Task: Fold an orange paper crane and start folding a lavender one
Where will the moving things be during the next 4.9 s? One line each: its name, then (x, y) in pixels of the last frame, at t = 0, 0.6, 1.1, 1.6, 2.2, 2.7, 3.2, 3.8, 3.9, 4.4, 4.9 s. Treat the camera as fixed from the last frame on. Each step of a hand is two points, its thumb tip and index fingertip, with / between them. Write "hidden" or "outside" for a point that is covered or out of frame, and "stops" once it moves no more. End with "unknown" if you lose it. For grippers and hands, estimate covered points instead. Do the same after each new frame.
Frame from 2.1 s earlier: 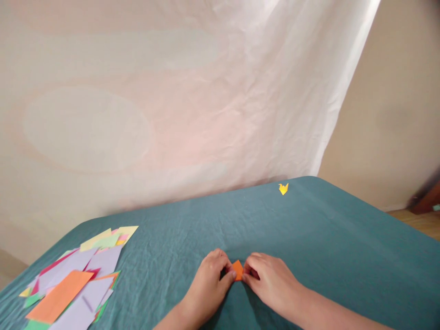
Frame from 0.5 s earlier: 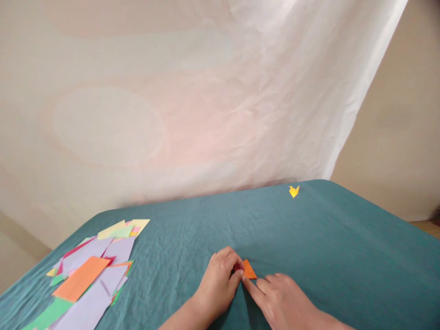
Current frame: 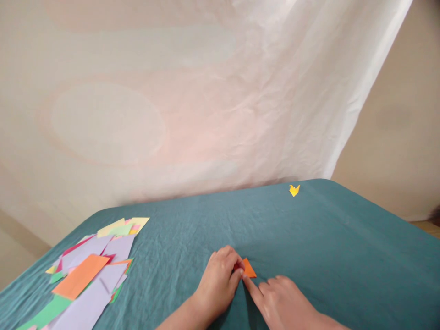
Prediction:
small folded orange paper: (248, 269) (247, 269) (247, 270) (247, 270) (247, 271) (248, 276) (245, 276) (242, 278) stops
left hand: (239, 270)/(244, 273) (239, 271)/(245, 273) (237, 273)/(244, 271) (242, 274)/(243, 271) (238, 277)/(247, 277) (239, 274)/(246, 277) (242, 288)/(251, 288) (236, 300)/(249, 288) (237, 298)/(248, 290) (236, 298)/(248, 301) (238, 301)/(251, 295)
right hand: (265, 300)/(245, 280) (274, 299)/(255, 277) (277, 292)/(258, 274) (270, 299)/(247, 279) (263, 261)/(249, 261) (255, 270)/(248, 271) (253, 285)/(254, 289) (251, 279)/(250, 283) (251, 278)/(250, 286) (247, 275)/(248, 281) (244, 273)/(250, 278)

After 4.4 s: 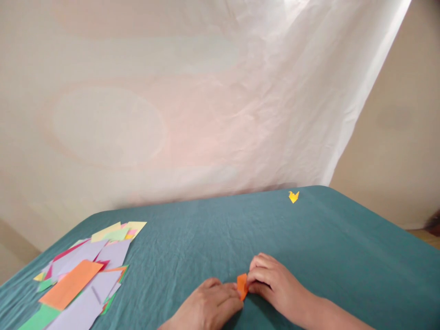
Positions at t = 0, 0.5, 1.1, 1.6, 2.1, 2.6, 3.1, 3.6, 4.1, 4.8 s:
left hand: (237, 311)/(249, 314) (239, 314)/(253, 308) (238, 318)/(253, 309) (238, 306)/(250, 310) (237, 292)/(243, 297) (239, 299)/(241, 303) (239, 293)/(245, 301) (240, 294)/(240, 302) (242, 297)/(251, 300) (242, 293)/(253, 298)

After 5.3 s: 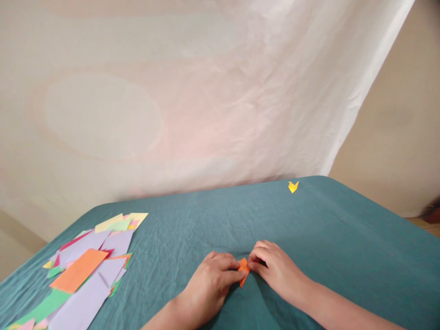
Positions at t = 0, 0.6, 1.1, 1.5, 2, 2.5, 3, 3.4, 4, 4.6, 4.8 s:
left hand: (242, 280)/(253, 283) (242, 280)/(251, 281) (242, 280)/(253, 280) (239, 284)/(253, 285) (241, 286)/(252, 284) (236, 293)/(253, 284) (240, 291)/(255, 288) (235, 291)/(256, 286) (233, 286)/(250, 277) (232, 287)/(251, 282) (230, 299)/(252, 286)
right hand: (249, 264)/(252, 269) (248, 264)/(251, 269) (249, 263)/(252, 270) (252, 265)/(254, 269) (248, 272)/(254, 269) (249, 269)/(252, 269) (249, 261)/(251, 266) (255, 272)/(251, 284) (264, 294)/(246, 289) (262, 297)/(249, 289) (261, 297)/(253, 292)

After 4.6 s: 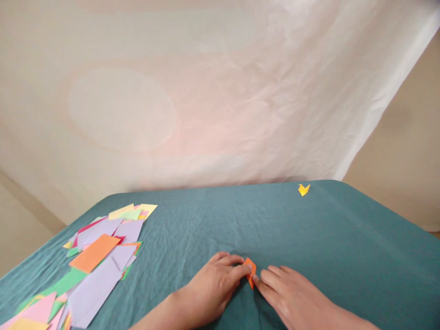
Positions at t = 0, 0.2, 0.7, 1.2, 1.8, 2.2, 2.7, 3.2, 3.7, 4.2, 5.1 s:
left hand: (239, 283)/(259, 280) (237, 294)/(260, 284) (238, 297)/(261, 283) (235, 295)/(261, 282) (243, 298)/(261, 288) (242, 298)/(259, 289) (241, 300)/(262, 286) (241, 299)/(263, 287) (240, 300)/(260, 289) (243, 302)/(264, 291) (244, 298)/(267, 304)
right hand: (269, 296)/(256, 287) (269, 296)/(260, 290) (268, 298)/(259, 288) (267, 299)/(259, 289) (265, 295)/(260, 292) (265, 298)/(259, 291) (271, 300)/(259, 286) (270, 294)/(257, 277) (269, 289)/(254, 274) (269, 290)/(258, 269) (264, 304)/(254, 278)

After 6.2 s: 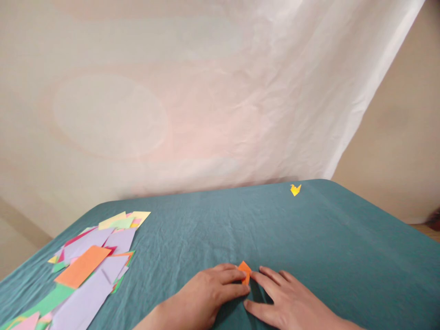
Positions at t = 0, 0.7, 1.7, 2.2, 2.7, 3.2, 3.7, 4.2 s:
left hand: (232, 300)/(261, 294) (230, 303)/(261, 295) (232, 299)/(259, 293) (236, 299)/(257, 294) (234, 299)/(257, 296) (232, 301)/(252, 300) (228, 302)/(251, 304) (228, 302)/(253, 305)
right hand: (258, 311)/(244, 300) (261, 297)/(249, 284) (265, 294)/(247, 282) (269, 288)/(248, 280) (271, 277)/(250, 270) (263, 290)/(249, 274) (261, 299)/(250, 288) (262, 287)/(242, 280)

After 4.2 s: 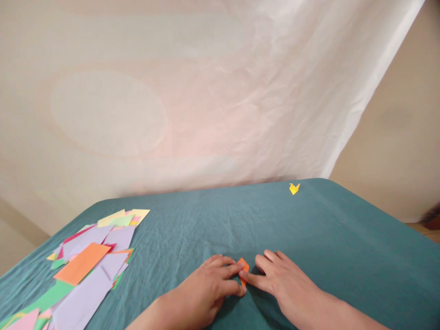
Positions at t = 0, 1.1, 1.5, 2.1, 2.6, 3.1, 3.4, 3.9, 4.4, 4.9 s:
small folded orange paper: (243, 271) (243, 272) (243, 272) (243, 272) (243, 275) (243, 262) (241, 258) stops
left hand: (228, 297)/(253, 299) (215, 257)/(230, 258) (227, 270)/(235, 247) (220, 272)/(232, 248) (224, 278)/(242, 258) (236, 276)/(242, 262) (244, 272)/(241, 263) (248, 271)/(241, 258) (247, 273)/(243, 259) (245, 270)/(241, 270)
right hand: (261, 283)/(242, 275) (261, 259)/(245, 255) (257, 259)/(247, 239) (268, 269)/(253, 257) (250, 285)/(235, 271) (248, 265)/(248, 258) (248, 264)/(244, 258) (244, 272)/(243, 257) (246, 262)/(241, 250) (245, 268)/(252, 265)

